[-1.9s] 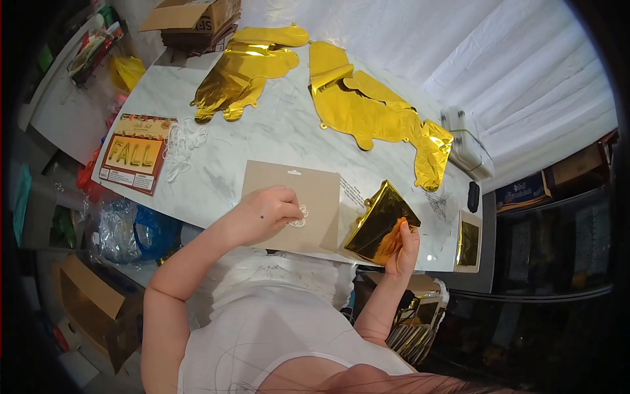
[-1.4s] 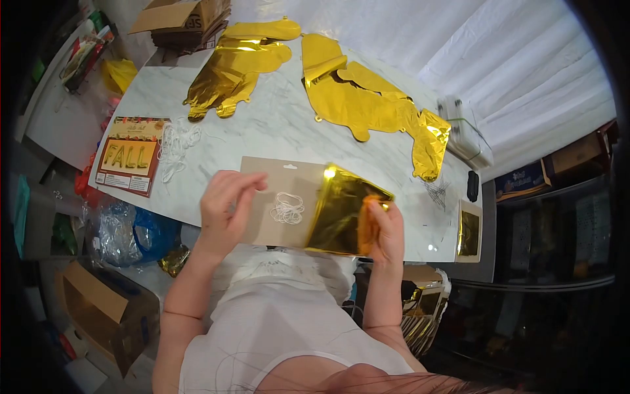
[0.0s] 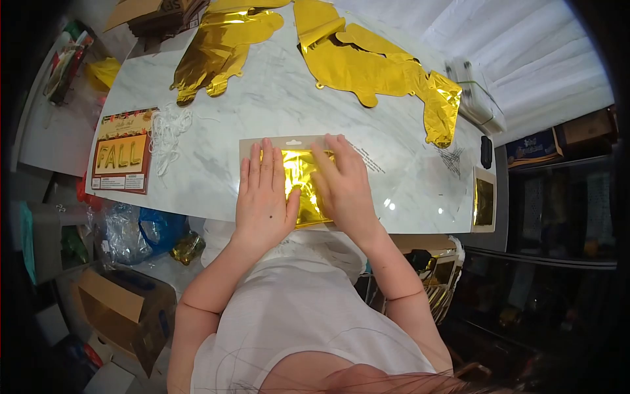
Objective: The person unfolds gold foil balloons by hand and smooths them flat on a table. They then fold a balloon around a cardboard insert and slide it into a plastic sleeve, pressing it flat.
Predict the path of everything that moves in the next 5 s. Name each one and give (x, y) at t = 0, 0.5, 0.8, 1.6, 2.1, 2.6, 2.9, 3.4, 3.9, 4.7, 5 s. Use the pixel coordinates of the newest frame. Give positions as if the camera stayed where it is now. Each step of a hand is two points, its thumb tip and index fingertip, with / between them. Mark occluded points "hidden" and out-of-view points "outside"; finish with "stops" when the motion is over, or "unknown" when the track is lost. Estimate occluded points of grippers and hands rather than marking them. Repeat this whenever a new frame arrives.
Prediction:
folded gold foil balloon: (296, 187) (298, 188) (300, 188) (292, 227) (314, 243) (312, 241) (311, 234) (306, 228) stops
brown cardboard insert: (291, 182) (294, 182) (296, 182) (291, 223) (316, 239) (314, 238) (313, 231) (309, 225) stops
clear plastic sleeve with printed warning: (369, 171) (369, 171) (369, 171) (363, 159) (349, 157) (351, 155) (351, 157) (357, 161) (358, 163) (359, 173) (358, 177)
left hand: (294, 190)/(275, 148) (299, 201)/(278, 153) (305, 207)/(282, 154) (272, 246)/(299, 207) (285, 256)/(329, 237) (280, 255)/(329, 237) (278, 249)/(328, 231) (275, 245)/(324, 223) stops
right hand: (317, 173)/(319, 147) (310, 185)/(314, 146) (312, 185)/(314, 146) (356, 183)/(355, 156) (347, 184)/(350, 160) (353, 175)/(351, 159) (356, 179)/(354, 165) (352, 192)/(355, 176) (361, 200)/(349, 189) (363, 225)/(361, 216) (354, 224)/(349, 211)

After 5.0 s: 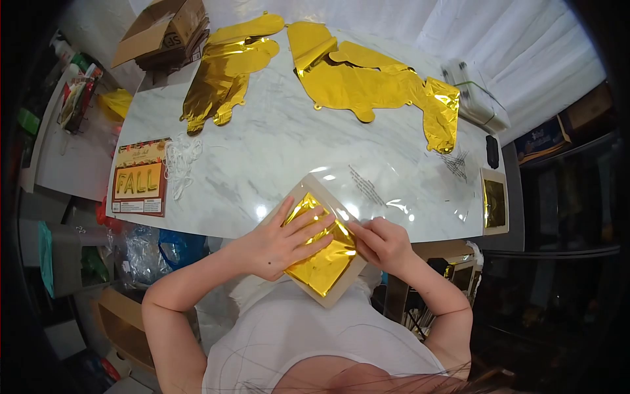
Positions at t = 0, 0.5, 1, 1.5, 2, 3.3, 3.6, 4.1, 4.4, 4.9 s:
folded gold foil balloon: (314, 242) (319, 245) (321, 246) (327, 244) (327, 238) (347, 214) (344, 215) (343, 207) (335, 200) (336, 196)
brown cardboard insert: (316, 239) (321, 242) (323, 243) (329, 241) (331, 235) (351, 212) (347, 212) (345, 204) (336, 197) (336, 193)
clear plastic sleeve with printed warning: (360, 191) (367, 194) (368, 192) (369, 200) (368, 205) (352, 212) (346, 213) (343, 205) (336, 198) (336, 195)
left hand: (288, 260)/(330, 237) (289, 263)/(334, 241) (299, 258)/(337, 241) (306, 255)/(343, 240) (296, 273)/(313, 273) (318, 254)/(330, 250) (313, 253)/(322, 250) (321, 247)/(320, 245) (322, 245)/(323, 241) (319, 255)/(336, 247)
right hand: (359, 237)/(352, 224) (359, 227)/(356, 221) (352, 234)/(354, 230) (356, 228)/(349, 208) (353, 225)/(342, 194) (360, 209)/(350, 183) (355, 164)/(359, 160) (344, 159)/(346, 162) (369, 196)/(377, 178) (353, 246)/(363, 242)

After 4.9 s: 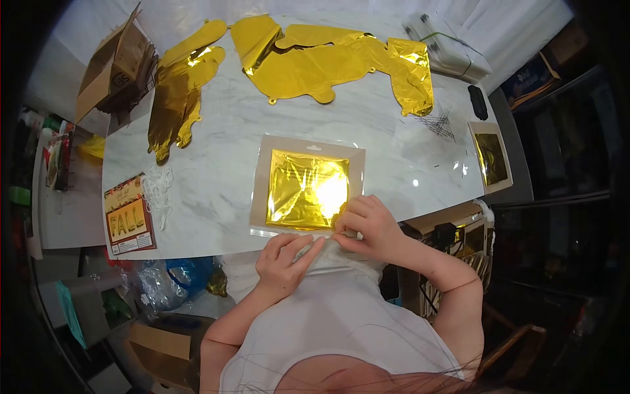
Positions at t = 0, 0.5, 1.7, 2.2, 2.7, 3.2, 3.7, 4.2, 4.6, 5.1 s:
folded gold foil balloon: (308, 190) (294, 189) (301, 194) (301, 193) (300, 191) (297, 185) (297, 184) (295, 188) stops
brown cardboard insert: (308, 186) (294, 186) (303, 192) (303, 191) (301, 189) (297, 183) (297, 182) (294, 185) (296, 183) (291, 185)
clear plastic sleeve with printed warning: (308, 188) (294, 188) (303, 193) (303, 192) (300, 191) (297, 187) (297, 186) (295, 189) stops
left hand: (306, 253)/(320, 242) (306, 251)/(318, 235) (286, 238)/(284, 237) (286, 239)/(283, 237) (285, 240)/(283, 236) (287, 251)/(290, 245) (288, 251)/(292, 244) (289, 254)/(292, 243) (314, 254)/(323, 237) (313, 256)/(323, 239)
right hand: (337, 238)/(346, 232) (335, 224)/(341, 204) (338, 149)/(331, 142) (273, 134)/(280, 143) (267, 143)/(272, 137) (293, 240)/(294, 233) (296, 232)/(299, 227) (327, 236)/(324, 224) (342, 223)/(343, 218) (340, 203)/(340, 187)

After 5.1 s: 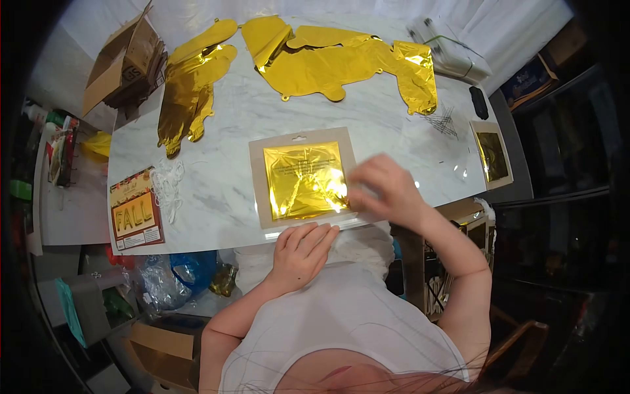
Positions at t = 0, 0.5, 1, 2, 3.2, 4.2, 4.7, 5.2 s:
folded gold foil balloon: (306, 181) (303, 186) (299, 184) (291, 186) (293, 186) (283, 180) (283, 187) (287, 190)
brown cardboard insert: (304, 178) (303, 183) (300, 180) (293, 182) (294, 182) (285, 177) (286, 184) (290, 187)
clear plastic sleeve with printed warning: (305, 182) (303, 186) (300, 183) (293, 184) (294, 185) (285, 180) (287, 188) (290, 190)
left hand: (325, 249)/(336, 230) (325, 257)/(327, 242) (328, 262)/(322, 242) (326, 263)/(321, 242) (326, 262)/(320, 241) (298, 249)/(300, 241) (279, 228)/(273, 197) (284, 233)/(276, 198)
right hand: (352, 195)/(353, 179) (330, 129)/(334, 134) (305, 137)/(307, 136) (267, 145)/(267, 141) (244, 155)/(250, 155) (299, 224)/(301, 218) (314, 142)/(319, 130) (311, 132)/(314, 143)

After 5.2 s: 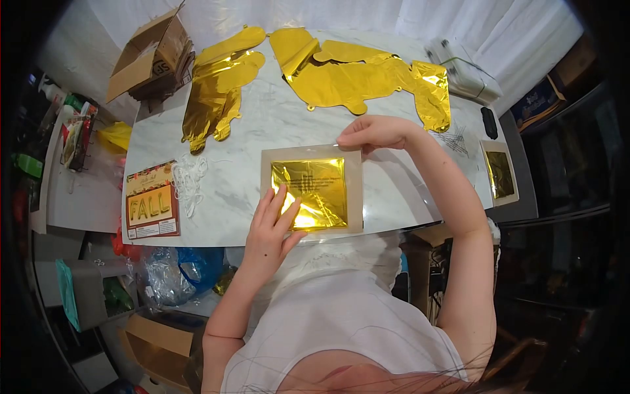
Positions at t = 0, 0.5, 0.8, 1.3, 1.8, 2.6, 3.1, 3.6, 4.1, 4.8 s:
folded gold foil balloon: (309, 194) (309, 195) (309, 196) (311, 196) (310, 196) (310, 196) (304, 191) (292, 190) stops
brown cardboard insert: (312, 191) (312, 192) (312, 193) (314, 193) (313, 193) (312, 193) (306, 188) (293, 186) stops
clear plastic sleeve with printed warning: (312, 194) (312, 195) (312, 196) (314, 196) (313, 196) (312, 196) (306, 191) (295, 192) stops
left hand: (302, 235)/(298, 201) (302, 235)/(293, 195) (302, 236)/(292, 195) (302, 236)/(293, 194) (302, 236)/(293, 194) (308, 253)/(314, 249) (302, 250)/(311, 243) (296, 239)/(308, 222) (316, 208)/(318, 171) (317, 221)/(320, 175)
right hand: (335, 142)/(337, 153) (308, 147)/(306, 151) (308, 157)/(303, 150) (302, 149)/(302, 150) (298, 153)/(302, 156) (317, 237)/(318, 229) (316, 230)/(319, 225) (290, 137)/(284, 130) (298, 103)/(299, 100) (360, 214)/(352, 205)

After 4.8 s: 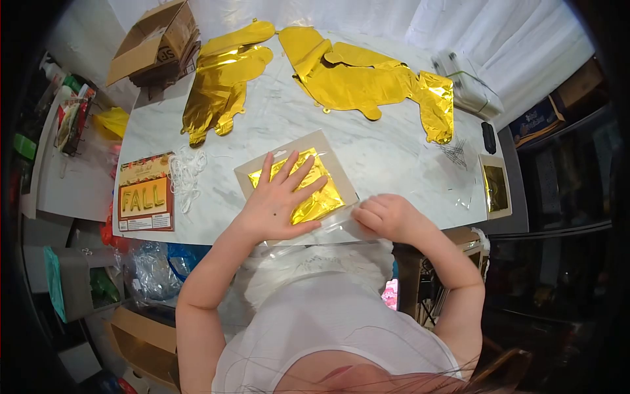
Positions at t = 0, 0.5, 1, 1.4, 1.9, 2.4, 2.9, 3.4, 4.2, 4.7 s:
folded gold foil balloon: (297, 190) (299, 188) (295, 189) (294, 189) (294, 189) (295, 193) (301, 201) (311, 217) (407, 190) (497, 180)
brown cardboard insert: (297, 186) (299, 184) (295, 186) (293, 186) (294, 186) (295, 188) (301, 197) (311, 212) (407, 188) (498, 180)
clear plastic sleeve with printed warning: (300, 192) (302, 190) (297, 191) (296, 191) (297, 191) (298, 193) (302, 202) (311, 212) (407, 189) (498, 180)
left hand: (319, 225)/(324, 179) (319, 225)/(325, 179) (317, 223)/(325, 180) (318, 216)/(323, 181) (318, 216)/(324, 180) (318, 219)/(326, 182) (265, 249)/(281, 229) (283, 250)/(276, 253) (255, 238)/(253, 230) (268, 235)/(264, 224)
right hand: (361, 220)/(355, 211) (356, 215)/(354, 208) (358, 207)/(358, 202) (368, 221)/(365, 213) (365, 215)/(359, 209) (426, 254)/(429, 252) (353, 245)/(344, 220) (357, 234)/(360, 230) (446, 218)/(435, 203) (494, 197)/(498, 188)

